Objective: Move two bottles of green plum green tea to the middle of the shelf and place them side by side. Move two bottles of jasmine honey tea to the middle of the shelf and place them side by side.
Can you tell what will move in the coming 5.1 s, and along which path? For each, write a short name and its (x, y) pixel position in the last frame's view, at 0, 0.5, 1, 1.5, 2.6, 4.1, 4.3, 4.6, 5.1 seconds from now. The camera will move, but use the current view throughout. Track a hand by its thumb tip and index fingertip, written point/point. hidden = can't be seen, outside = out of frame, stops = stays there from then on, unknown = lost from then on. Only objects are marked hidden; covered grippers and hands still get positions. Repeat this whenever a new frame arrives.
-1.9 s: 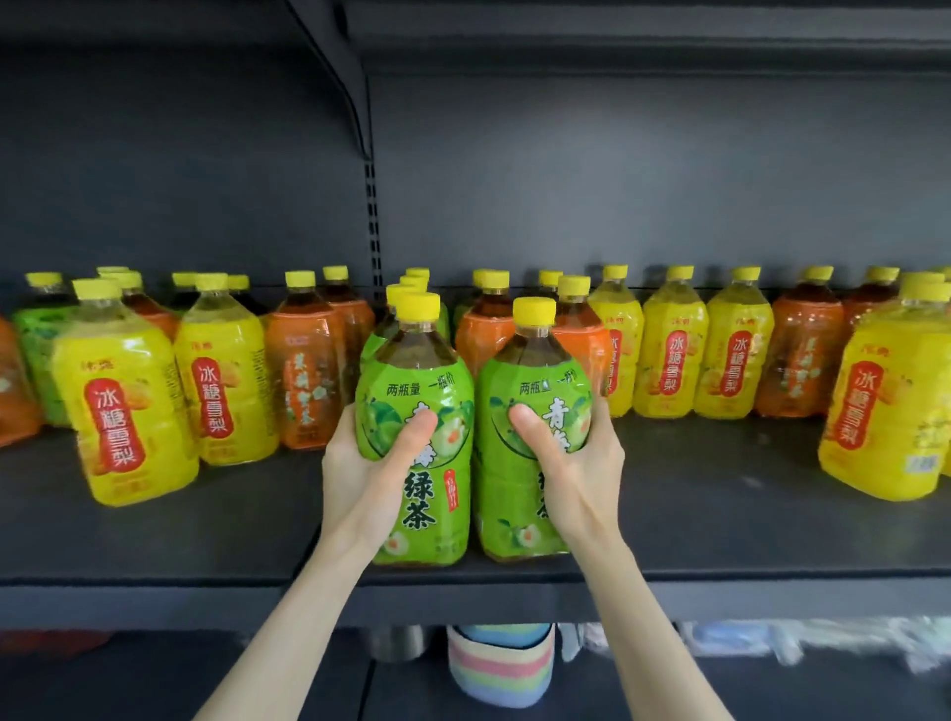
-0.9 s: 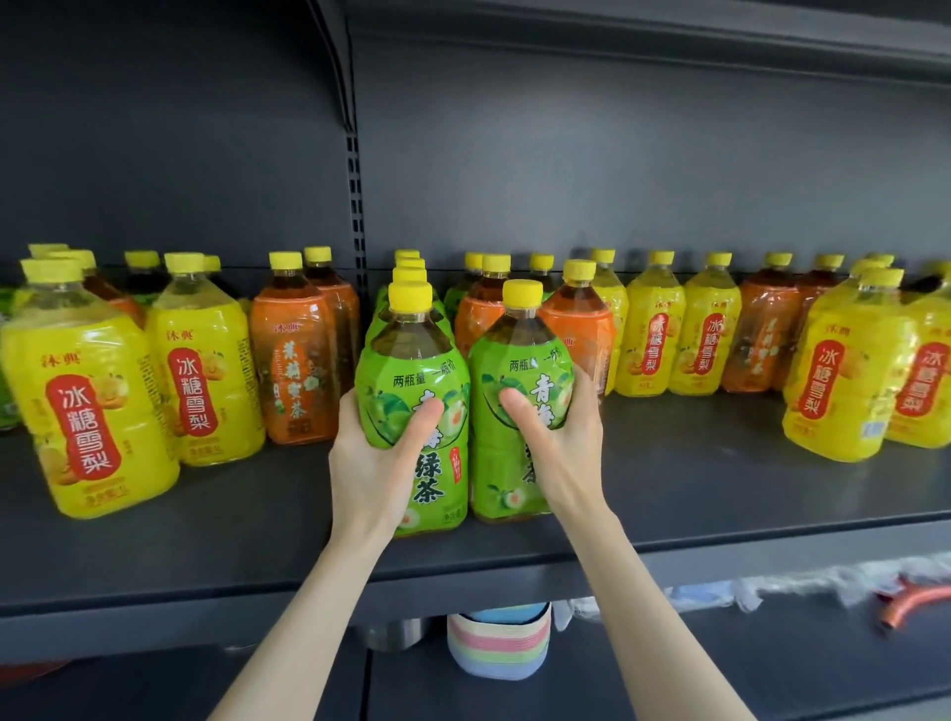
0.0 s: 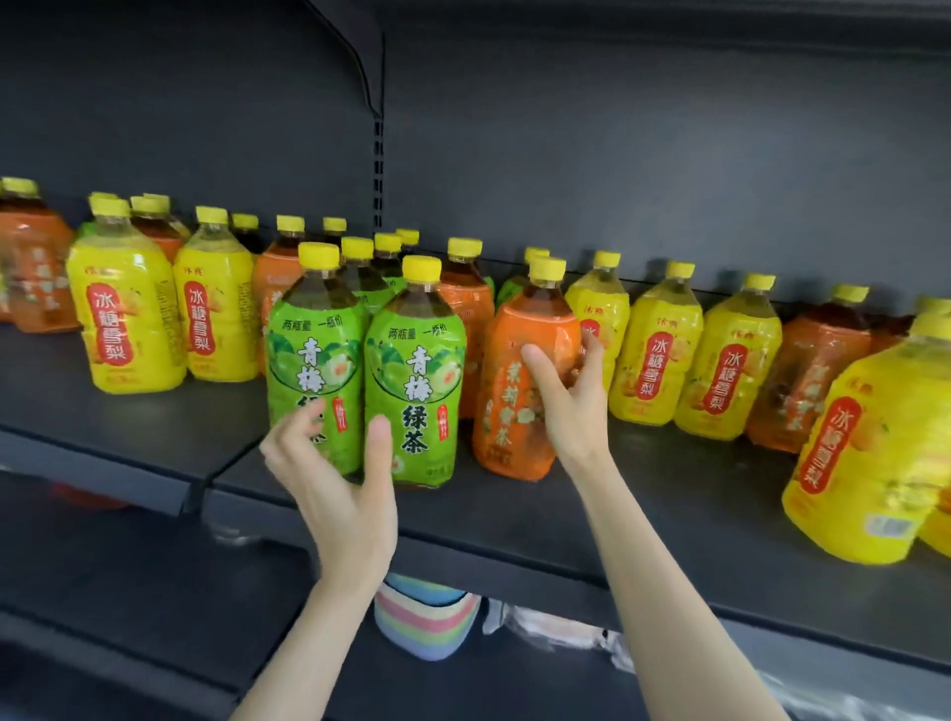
orange jasmine honey tea bottle: (528, 375) (610, 387) (616, 371) (616, 372) (673, 421) outside outside outside outside
orange jasmine honey tea bottle: (462, 324) (462, 324) (462, 324) (469, 331) (567, 402) outside outside outside outside
left hand: (380, 416)/(334, 399) (595, 392)/(582, 360) (533, 285)/(482, 253) (502, 254)/(458, 245) (612, 399)/(564, 368) outside outside outside outside
right hand: (528, 345)/(575, 319) (629, 363)/(647, 331) (632, 345)/(658, 320) (635, 348)/(660, 321) (716, 381)/(685, 382) outside outside outside outside

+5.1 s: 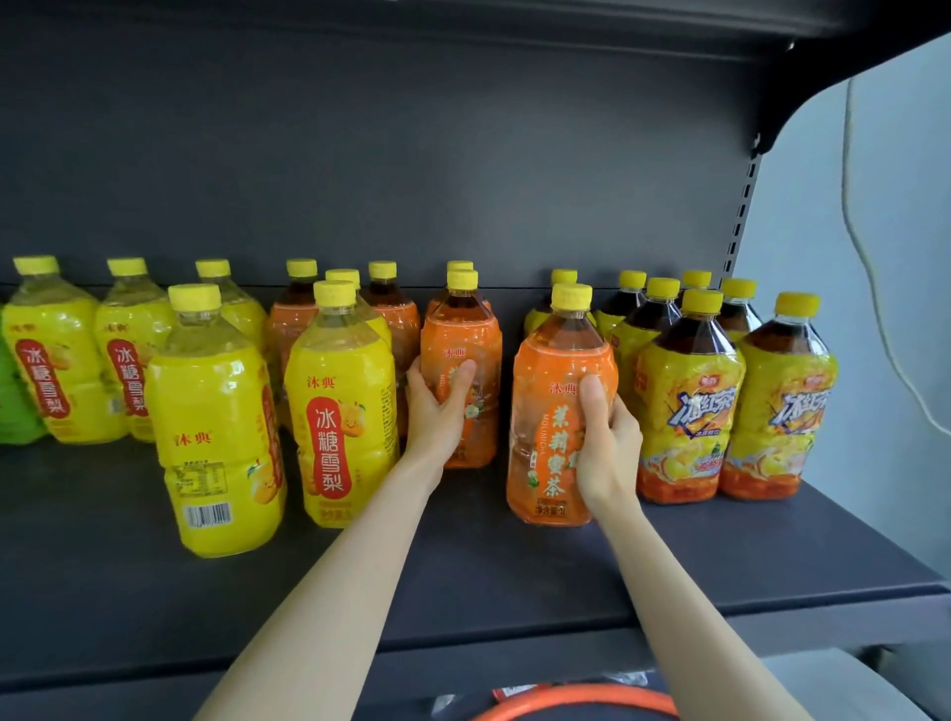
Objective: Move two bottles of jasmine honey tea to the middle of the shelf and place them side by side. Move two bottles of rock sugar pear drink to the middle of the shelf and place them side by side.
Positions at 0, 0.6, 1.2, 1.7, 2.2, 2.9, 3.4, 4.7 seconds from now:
orange jasmine honey tea bottle: (562, 410) (544, 408) (473, 402) (473, 401) (467, 398) (509, 402) stops
orange jasmine honey tea bottle: (461, 373) (463, 373) (438, 358) stops
yellow pear drink bottle: (215, 427) (215, 427) (215, 427) (215, 427) (215, 427) (215, 427) (194, 430) (169, 402)
yellow pear drink bottle: (340, 409) (340, 409) (340, 409) (340, 409) (340, 409) (340, 409) (340, 415) (251, 419)
left hand: (470, 358)/(424, 346) (442, 358)/(416, 359) (427, 368)/(434, 350) (426, 370)/(436, 354) (437, 433)/(428, 406) (170, 403)/(134, 377) (165, 414)/(167, 372) (120, 383)/(149, 359)
right hand: (586, 379)/(569, 380) (567, 378)/(555, 371) (477, 370)/(494, 354) (477, 369)/(490, 353) (475, 445)/(506, 406) (300, 401)/(363, 369) (274, 408)/(388, 358) (176, 397)/(275, 376)

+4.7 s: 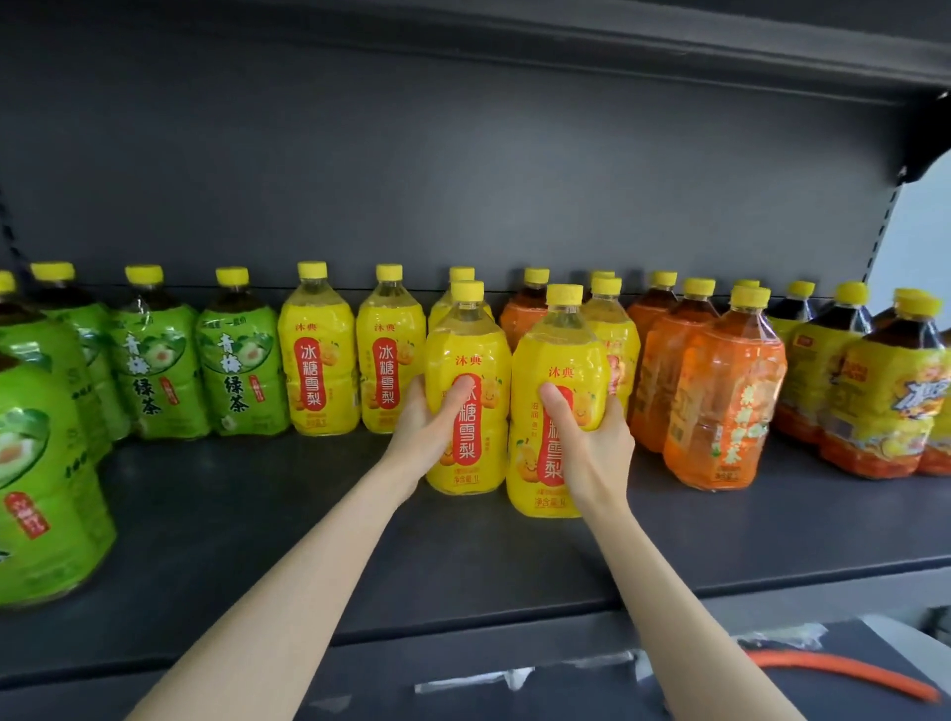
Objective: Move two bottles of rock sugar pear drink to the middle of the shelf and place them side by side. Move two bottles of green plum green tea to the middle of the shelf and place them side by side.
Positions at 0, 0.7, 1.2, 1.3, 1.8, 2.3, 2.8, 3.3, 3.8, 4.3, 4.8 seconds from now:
green plum green tea bottle: (37, 473) (37, 473) (37, 473) (37, 473) (37, 473) (37, 473) (37, 473) (37, 473) (37, 473) (55, 457) (75, 464)
yellow pear drink bottle: (467, 392) (465, 372) (466, 373) (462, 373) (445, 359) stops
yellow pear drink bottle: (557, 406) (554, 401) (538, 404) (520, 404) (480, 401) stops
left hand: (468, 373)/(447, 355) (470, 360)/(435, 342) (439, 359)/(422, 348) (437, 359)/(426, 342) (452, 368)/(443, 345) (452, 376)/(448, 347) (458, 385)/(462, 369) (307, 419)/(318, 405) outside outside outside
right hand: (547, 383)/(581, 369) (541, 388)/(575, 367) (544, 388)/(570, 365) (527, 392)/(547, 370) (488, 397)/(500, 366) (484, 400)/(505, 365) (480, 415)/(503, 381) (403, 396)/(409, 385) outside/(18, 482) outside/(71, 392) outside/(63, 412)

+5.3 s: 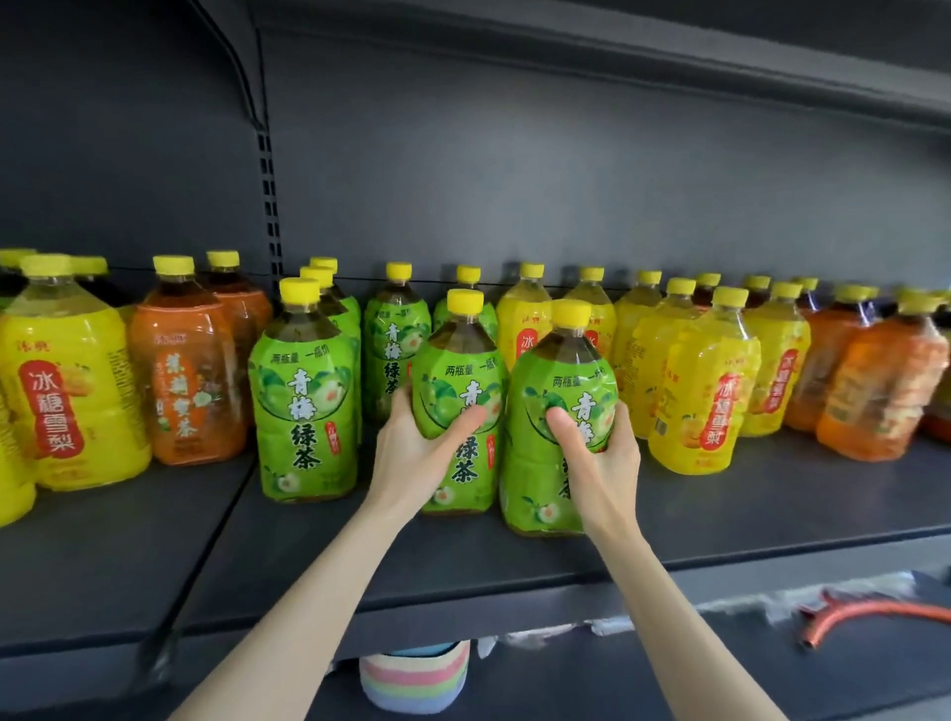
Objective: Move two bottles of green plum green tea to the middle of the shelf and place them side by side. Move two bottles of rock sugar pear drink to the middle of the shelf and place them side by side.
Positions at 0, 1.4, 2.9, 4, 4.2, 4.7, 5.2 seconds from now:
green plum green tea bottle: (459, 407) (470, 364) stops
green plum green tea bottle: (557, 424) (535, 399) (487, 393) stops
yellow pear drink bottle: (771, 361) (771, 361) (771, 361) (771, 361) (771, 361) (773, 363) (890, 413)
left hand: (487, 403)/(436, 379) (476, 356)/(436, 339) (468, 363)/(461, 337) (845, 400)/(854, 406) (847, 371)/(841, 363) (807, 340)/(743, 314) outside/(873, 350)
right hand: (548, 412)/(572, 389) (535, 386)/(554, 360) (484, 379)/(510, 347) (922, 406)/(902, 400) (914, 385)/(895, 379) (836, 388)/(832, 360) (929, 417)/(865, 390)

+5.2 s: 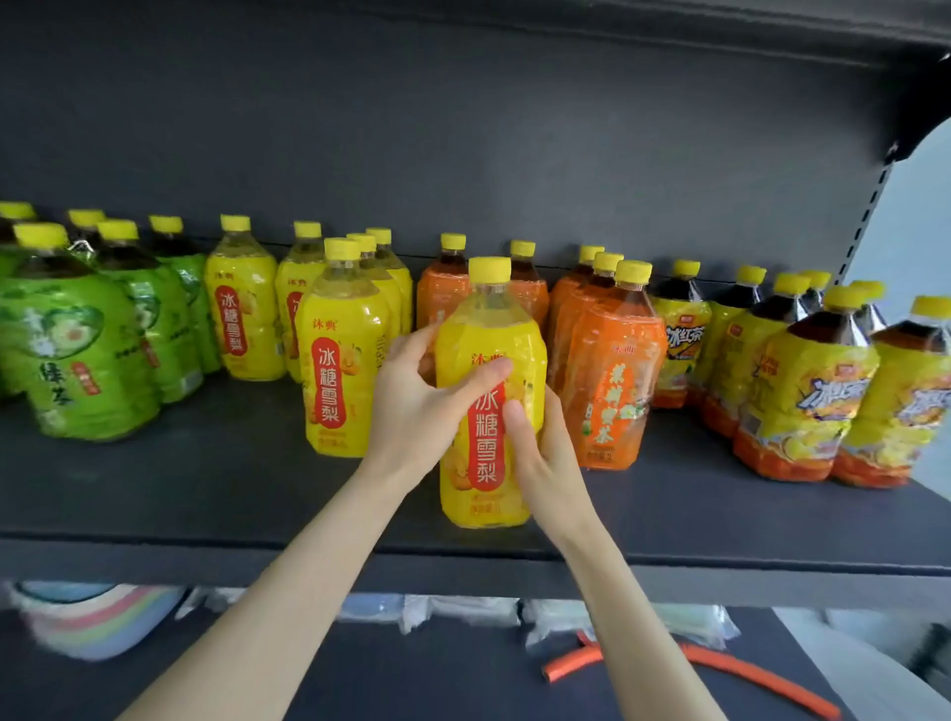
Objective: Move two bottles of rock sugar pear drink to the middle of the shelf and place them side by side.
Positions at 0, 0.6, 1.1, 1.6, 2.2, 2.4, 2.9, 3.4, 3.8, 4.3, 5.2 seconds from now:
yellow pear drink bottle: (490, 398) (122, 457) outside outside outside outside outside outside (239, 426) (313, 392) (305, 391)
yellow pear drink bottle: hidden outside outside outside outside outside outside outside (123, 387) (234, 363) (292, 327)
left hand: (507, 356)/(466, 317) (21, 390)/(68, 314) outside outside outside outside outside outside (47, 389)/(110, 360) (196, 375)/(214, 349) (270, 338)/(268, 320)
right hand: (505, 406)/(513, 372) (123, 436)/(185, 406) outside outside outside outside outside outside (208, 415)/(260, 406) (293, 379)/(339, 381) (292, 381)/(333, 375)

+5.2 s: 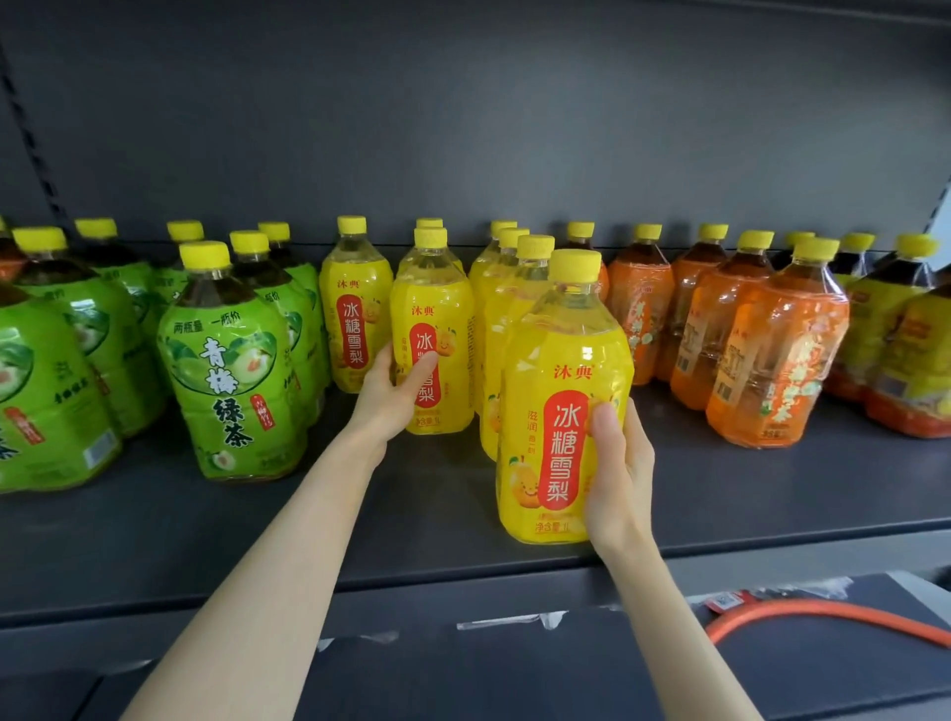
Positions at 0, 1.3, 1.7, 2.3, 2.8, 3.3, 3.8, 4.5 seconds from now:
yellow pear drink bottle: (514, 330) (514, 330) (514, 330) (531, 356) stops
yellow pear drink bottle: (565, 404) (528, 408) (455, 402) (435, 365) stops
yellow pear drink bottle: (432, 334) (411, 279) (411, 279) (411, 279) (411, 279) (411, 279) (411, 279) hidden
left hand: (430, 348)/(404, 329) (437, 365)/(456, 346) (469, 370)/(409, 321) (450, 335)/(397, 313) (450, 331)/(399, 309) (454, 332)/(404, 319) (360, 384)/(347, 352) outside
right hand: (592, 397)/(569, 384) (552, 399)/(541, 383) (520, 394)/(525, 347) (522, 342)/(555, 310) (524, 343)/(555, 312) (521, 334)/(571, 310) (471, 343)/(489, 307) outside

